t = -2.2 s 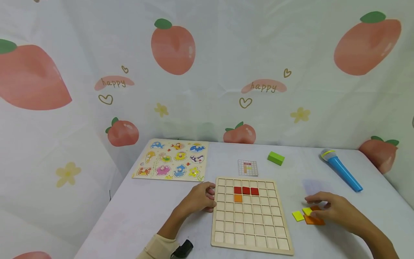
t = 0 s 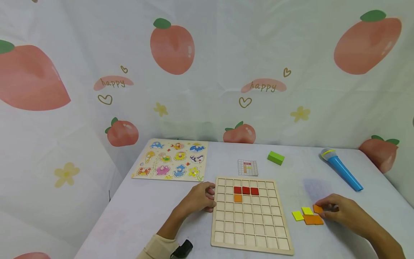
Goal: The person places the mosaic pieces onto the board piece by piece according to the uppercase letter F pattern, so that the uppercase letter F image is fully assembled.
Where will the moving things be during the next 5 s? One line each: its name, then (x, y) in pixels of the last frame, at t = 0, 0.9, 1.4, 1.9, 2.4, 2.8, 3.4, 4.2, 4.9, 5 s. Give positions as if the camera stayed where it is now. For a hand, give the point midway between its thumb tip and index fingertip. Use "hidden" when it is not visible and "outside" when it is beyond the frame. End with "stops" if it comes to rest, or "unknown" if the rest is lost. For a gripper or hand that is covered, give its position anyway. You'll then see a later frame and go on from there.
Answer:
orange square tile: (318, 209) (318, 208) (308, 202) (291, 197) (274, 197) (261, 197) (246, 201) (239, 206) stops
right hand: (317, 213) (317, 212) (307, 205) (290, 201) (272, 200) (259, 200) (244, 205) (237, 209) stops

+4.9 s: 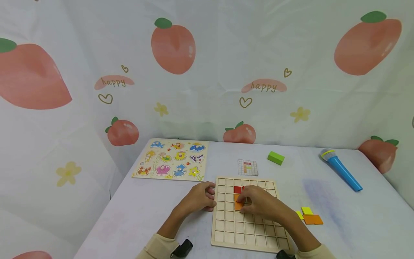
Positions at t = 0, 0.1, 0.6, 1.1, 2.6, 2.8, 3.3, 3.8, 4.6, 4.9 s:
right hand: (237, 210) (237, 210) (239, 208) (255, 204) (308, 211) (312, 212) (314, 217) (315, 222) (317, 222) (316, 219)

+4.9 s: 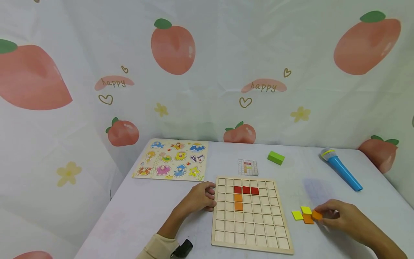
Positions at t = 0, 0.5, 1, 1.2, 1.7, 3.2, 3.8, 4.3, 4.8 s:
orange square tile: (317, 216) (307, 213) (296, 212) (291, 209) (278, 208) (242, 215) stops
right hand: (316, 218) (306, 215) (295, 214) (289, 213) (275, 211) (238, 218) (236, 219) (239, 218) (254, 211)

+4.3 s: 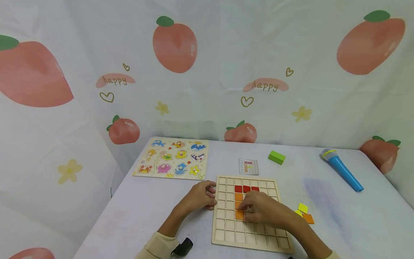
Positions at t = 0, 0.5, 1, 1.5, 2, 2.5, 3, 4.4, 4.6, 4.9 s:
orange square tile: (309, 219) (309, 219) (309, 219) (309, 219) (309, 219) (309, 219) (309, 220) (303, 214) (297, 214) (289, 214)
right hand: (239, 217) (255, 211) (272, 213) (287, 214) (301, 213) (306, 216) (307, 221) (301, 217) (296, 217) (287, 216)

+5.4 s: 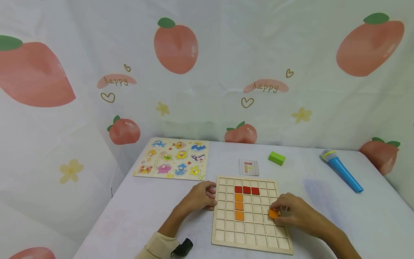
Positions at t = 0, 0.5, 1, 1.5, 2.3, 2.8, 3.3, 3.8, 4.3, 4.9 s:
orange square tile: (273, 214) (260, 217) (247, 220) (241, 224) stops
right hand: (270, 218) (255, 221) (243, 225) (238, 228) (239, 230) (250, 223) (269, 220) (283, 216) (292, 215) (296, 218)

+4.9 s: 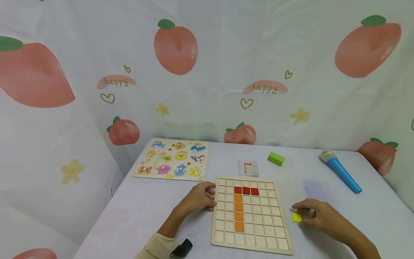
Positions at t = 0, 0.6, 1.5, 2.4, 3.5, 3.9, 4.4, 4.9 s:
yellow square tile: (297, 217) (298, 217) (287, 212) (266, 205) (250, 206) stops
right hand: (295, 218) (297, 221) (286, 215) (264, 209) (249, 209) stops

